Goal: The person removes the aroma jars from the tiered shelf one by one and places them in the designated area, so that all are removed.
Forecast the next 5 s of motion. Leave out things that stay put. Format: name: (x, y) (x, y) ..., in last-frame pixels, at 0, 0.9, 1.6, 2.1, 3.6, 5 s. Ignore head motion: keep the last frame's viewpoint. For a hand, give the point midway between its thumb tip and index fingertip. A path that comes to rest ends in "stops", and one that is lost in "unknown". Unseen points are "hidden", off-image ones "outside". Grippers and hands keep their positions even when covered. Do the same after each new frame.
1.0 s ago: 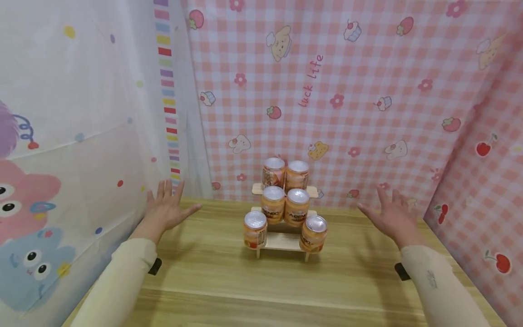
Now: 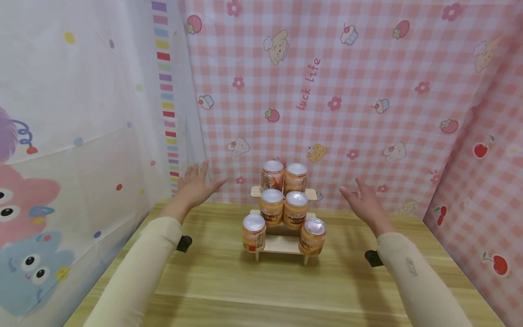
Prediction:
orange aroma jar with silver lid: (273, 174) (273, 174) (273, 174) (273, 174) (273, 175) (263, 171)
left hand: (216, 168) (230, 159) (243, 160) (253, 168) (269, 170) (261, 166)
right hand: (344, 180) (330, 179) (317, 188) (314, 191) stops

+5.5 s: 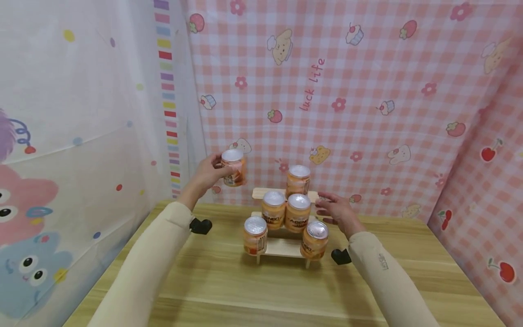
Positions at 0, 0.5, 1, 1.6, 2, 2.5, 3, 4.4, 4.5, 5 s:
orange aroma jar with silver lid: (234, 167) (216, 182) (225, 211) (265, 264) (270, 279) (269, 288) stops
left hand: (234, 160) (216, 174) (224, 202) (263, 252) (268, 269) (267, 277) (266, 276) (259, 269) (257, 266) (251, 254)

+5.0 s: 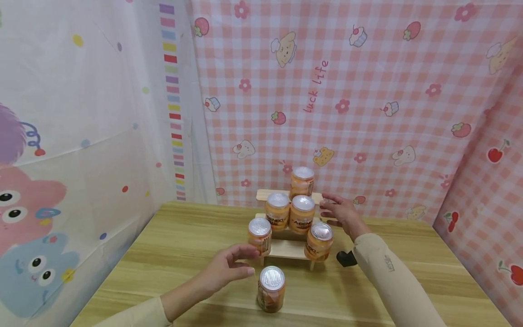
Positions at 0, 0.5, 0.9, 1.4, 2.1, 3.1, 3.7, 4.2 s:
orange aroma jar with silver lid: (302, 181) (302, 181) (302, 181) (302, 181) (302, 181) (302, 182) (300, 181) (283, 165)
left hand: (256, 255) (248, 227) (244, 207) (255, 188) (281, 171) (298, 176) (299, 176) (281, 159)

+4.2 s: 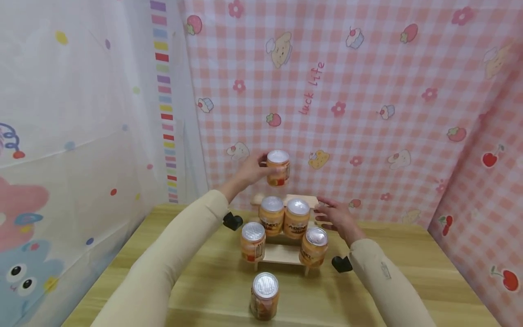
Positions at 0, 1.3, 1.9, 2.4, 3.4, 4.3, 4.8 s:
orange aroma jar with silver lid: (278, 168) (234, 180) (222, 216) (221, 244) (233, 285) (234, 291) (235, 291)
left hand: (276, 162) (235, 171) (222, 207) (221, 236) (232, 274) (234, 279) (231, 273)

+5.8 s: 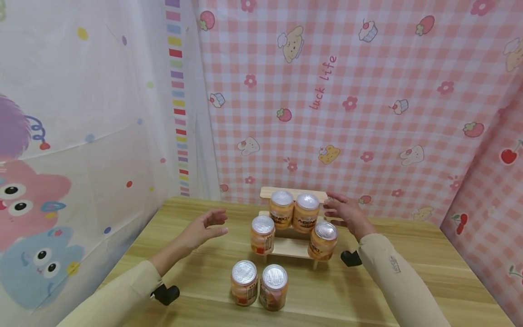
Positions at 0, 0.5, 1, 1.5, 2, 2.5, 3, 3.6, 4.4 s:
orange aroma jar with silver lid: (282, 209) (282, 209) (282, 209) (282, 209) (282, 209) (281, 210) (282, 210) (281, 207) (270, 187)
left hand: (227, 218) (242, 198) (259, 191) (270, 193) (275, 198) (279, 200) (280, 201) (279, 197) (269, 178)

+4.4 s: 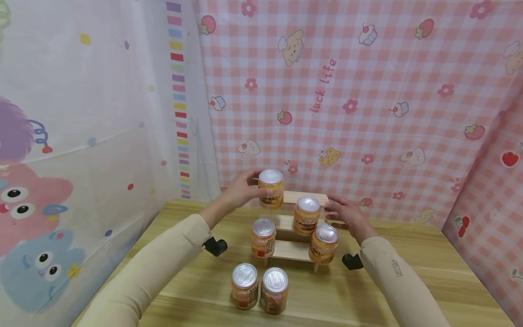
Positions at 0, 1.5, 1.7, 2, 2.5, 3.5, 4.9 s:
orange aroma jar with silver lid: (270, 189) (209, 217) (205, 230) (207, 253) (213, 270) (215, 278) (215, 278)
left hand: (269, 181) (208, 207) (206, 220) (207, 243) (213, 258) (214, 267) (214, 211)

